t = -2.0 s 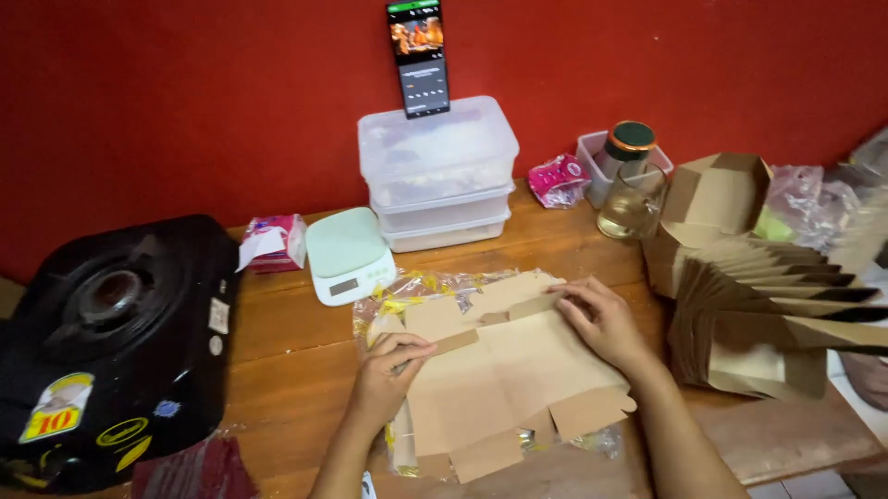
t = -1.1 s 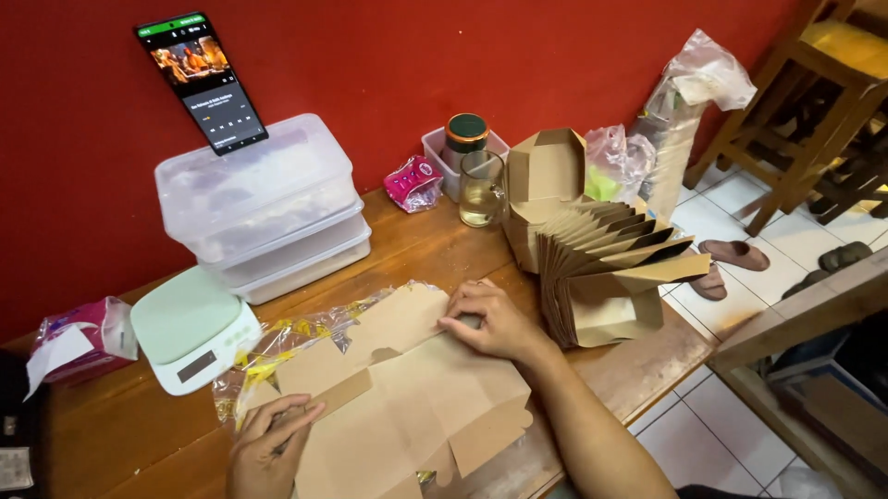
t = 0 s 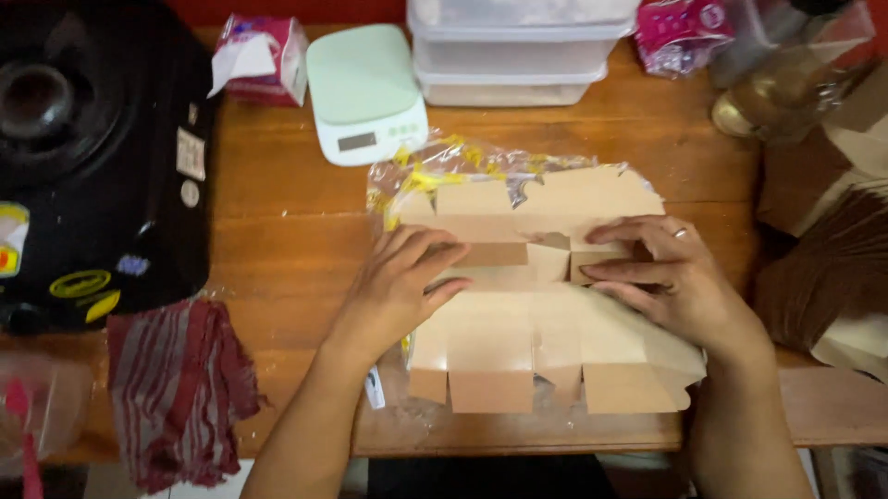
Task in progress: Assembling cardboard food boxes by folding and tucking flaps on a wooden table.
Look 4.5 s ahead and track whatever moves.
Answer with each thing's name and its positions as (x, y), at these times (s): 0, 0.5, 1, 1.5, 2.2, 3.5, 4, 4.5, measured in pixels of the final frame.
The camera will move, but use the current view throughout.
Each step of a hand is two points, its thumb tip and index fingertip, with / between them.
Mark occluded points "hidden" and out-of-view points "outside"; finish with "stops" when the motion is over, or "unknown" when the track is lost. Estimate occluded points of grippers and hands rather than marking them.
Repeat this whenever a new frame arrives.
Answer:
brown cardboard food box: (541, 322) (524, 310) (522, 315) (533, 309) (532, 287) (559, 262) (555, 299) (537, 288)
left hand: (469, 283)/(465, 250) (447, 239)/(455, 232) (456, 261)/(469, 247) (477, 314)/(483, 283) (473, 357)/(473, 353) (581, 332)/(586, 332) (608, 356)/(583, 359) (608, 309)/(590, 316)
right hand: (594, 292)/(587, 275) (543, 276)/(548, 216) (536, 265)/(546, 253) (548, 236)/(543, 226) (569, 387)/(563, 322) (637, 411)/(645, 319) (653, 338)/(666, 328) (633, 312)/(648, 290)

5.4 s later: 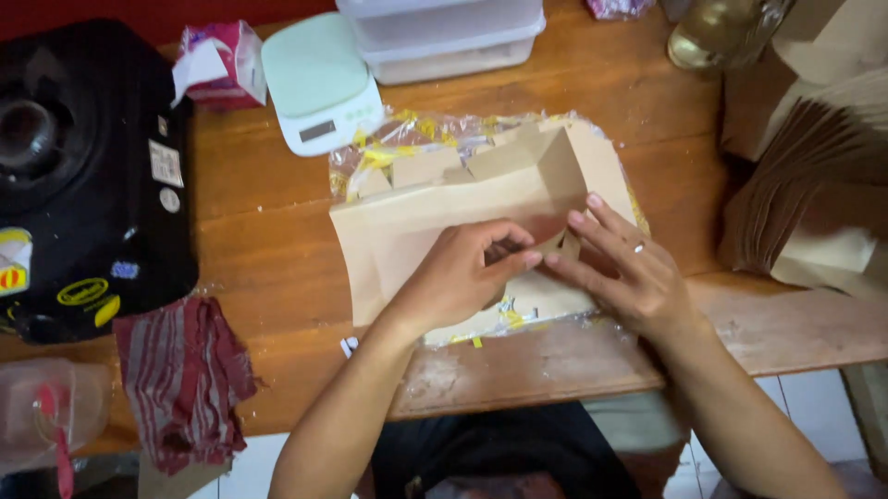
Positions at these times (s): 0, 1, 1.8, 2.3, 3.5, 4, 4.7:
brown cardboard food box: (479, 215) (514, 174) (515, 191) (511, 197) (508, 182) (478, 205) (421, 224)
left hand: (532, 263)/(537, 254) (517, 233)/(525, 209) (547, 253)/(538, 253) (542, 260)/(531, 249) (509, 260)/(526, 244) (490, 268)/(514, 254) (452, 229)/(467, 212)
right hand: (578, 282)/(550, 262) (552, 270)/(543, 261) (560, 250)/(577, 246) (571, 253)/(580, 245) (643, 219)/(638, 224) (605, 194)/(608, 153) (514, 248)/(515, 232)

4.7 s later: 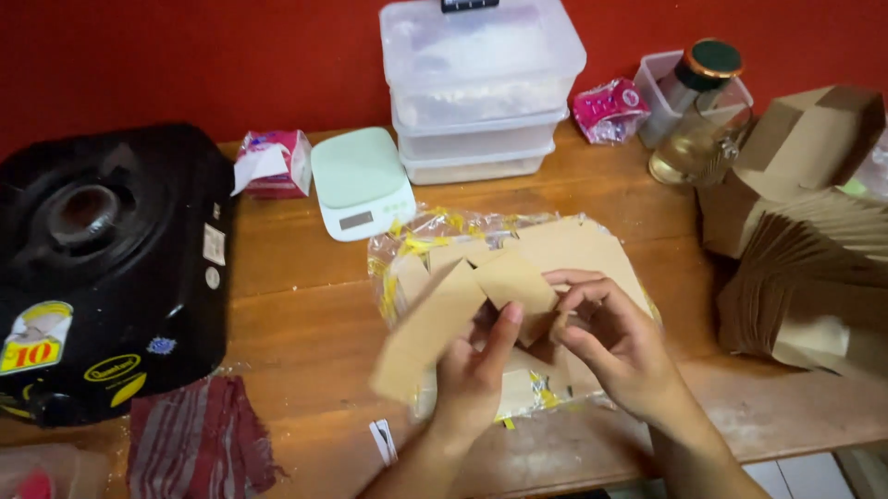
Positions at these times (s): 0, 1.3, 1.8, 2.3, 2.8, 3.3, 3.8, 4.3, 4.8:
brown cardboard food box: (479, 305) (478, 317) (501, 264) (551, 245) (560, 249) (515, 275) (516, 285) (513, 284) (514, 271)
left hand: (511, 310)/(517, 296) (562, 309)/(559, 314) (541, 311)/(540, 304) (559, 337)/(560, 336) (542, 330)/(534, 322) (531, 323)/(529, 327) (542, 338)/(538, 346) (573, 343)/(581, 320) (588, 349)/(572, 339)
right hand: (565, 328)/(565, 314) (579, 318)/(591, 292) (554, 339)/(556, 342) (602, 308)/(600, 299) (575, 336)/(595, 297) (567, 362)/(545, 333) (606, 371)/(560, 357) (567, 338)/(589, 304) (569, 297)/(596, 266)

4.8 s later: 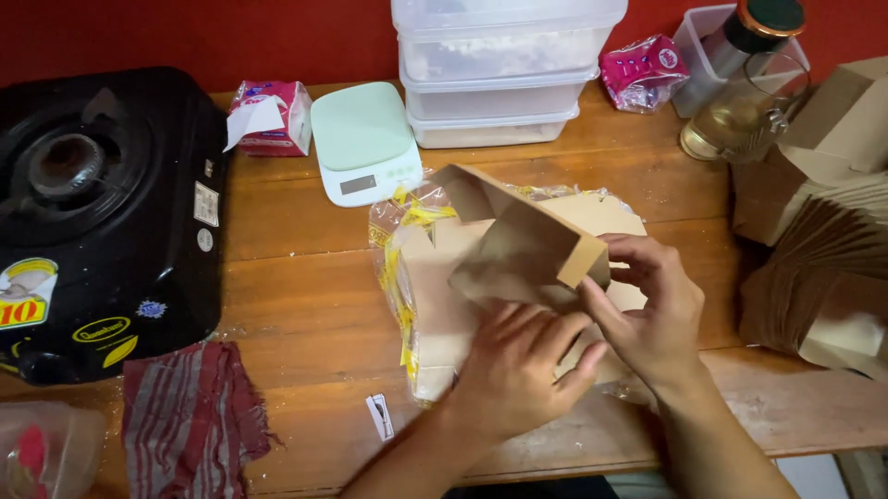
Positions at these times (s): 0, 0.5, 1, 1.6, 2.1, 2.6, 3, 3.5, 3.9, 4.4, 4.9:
brown cardboard food box: (524, 249) (524, 250) (501, 264) (508, 266) (513, 266) (493, 281) (493, 298) (574, 279) (577, 289) (565, 261) (592, 259)
left hand: (601, 341)/(584, 329) (556, 314)/(546, 301) (516, 301)/(511, 305) (560, 306)/(568, 299) (563, 311)/(563, 308) (558, 328)/(547, 322) (554, 329)/(560, 310) (574, 337)/(598, 309) (499, 280)/(500, 267) (484, 276)/(478, 258) (548, 302)/(538, 282)
right hand: (583, 280)/(616, 248) (552, 314)/(615, 269) (544, 331)/(599, 298) (600, 301)/(598, 293) (585, 308)/(590, 296) (598, 325)/(594, 317) (592, 324)/(587, 319) (667, 258)/(670, 237) (650, 239)/(670, 241) (670, 296)/(689, 280) (583, 294)/(574, 299)

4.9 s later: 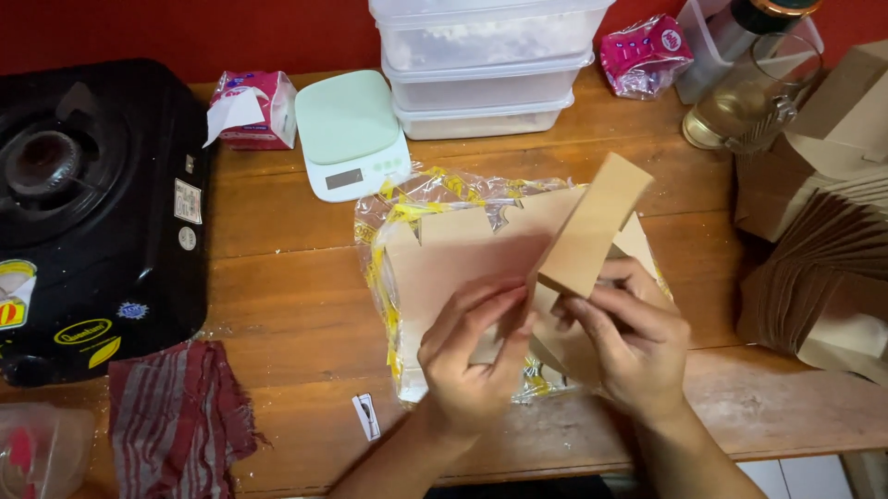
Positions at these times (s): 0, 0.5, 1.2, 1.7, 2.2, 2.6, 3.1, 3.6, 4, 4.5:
brown cardboard food box: (580, 263) (584, 274) (588, 274) (583, 265) (581, 271) (580, 268) (573, 281) (554, 356) (545, 353) (546, 352)
left hand: (531, 311)/(520, 290) (534, 319)/(532, 308) (537, 320)/(533, 307) (536, 313)/(529, 305) (567, 331)/(549, 292) (559, 324)/(534, 283) (528, 333)/(501, 279) (497, 291)/(464, 249) (474, 296)/(459, 267) (481, 324)/(484, 275)
right hand: (571, 299)/(562, 304) (568, 319)/(573, 310) (573, 319)/(571, 300) (578, 308)/(580, 305) (564, 328)/(560, 302) (569, 312)/(566, 300) (544, 334)/(542, 331) (625, 302)/(608, 269) (587, 281)/(584, 260) (585, 302)/(568, 273)

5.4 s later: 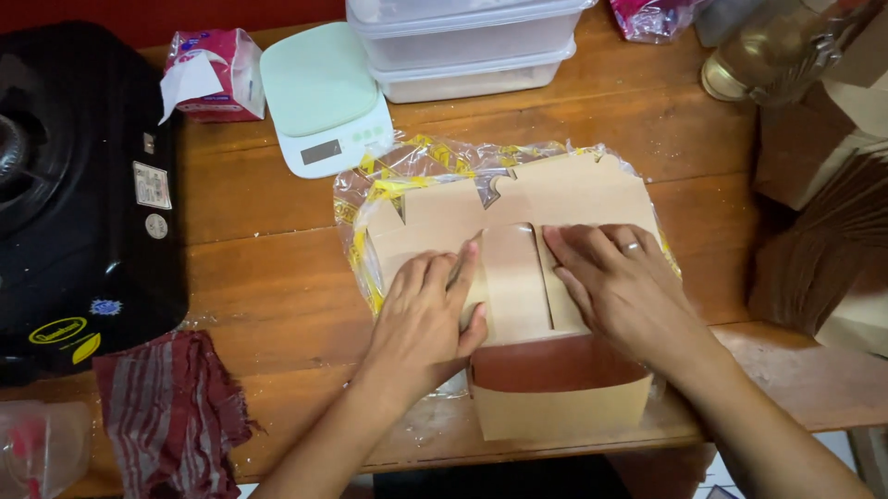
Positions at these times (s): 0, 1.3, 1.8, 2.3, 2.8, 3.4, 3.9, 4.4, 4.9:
brown cardboard food box: (541, 335) (545, 345) (615, 306) outside outside outside (864, 422) (810, 467) (743, 316)
nested stack of folded cardboard boxes: (827, 256) (827, 256) (827, 256) (827, 256) (827, 256) (827, 256) (860, 245) (737, 248) (738, 108)
left hand: (481, 308)/(474, 243) (450, 352)/(472, 319) (538, 325)/(524, 350) outside/(877, 339) outside (881, 406)/(876, 376) (861, 324)/(779, 241) (747, 367)/(718, 306) (747, 200)/(681, 160)
right hand: (558, 277)/(548, 237) (649, 317)/(623, 294) (701, 343)/(700, 321) outside outside outside outside (835, 371)/(844, 320) (811, 268)/(804, 242)

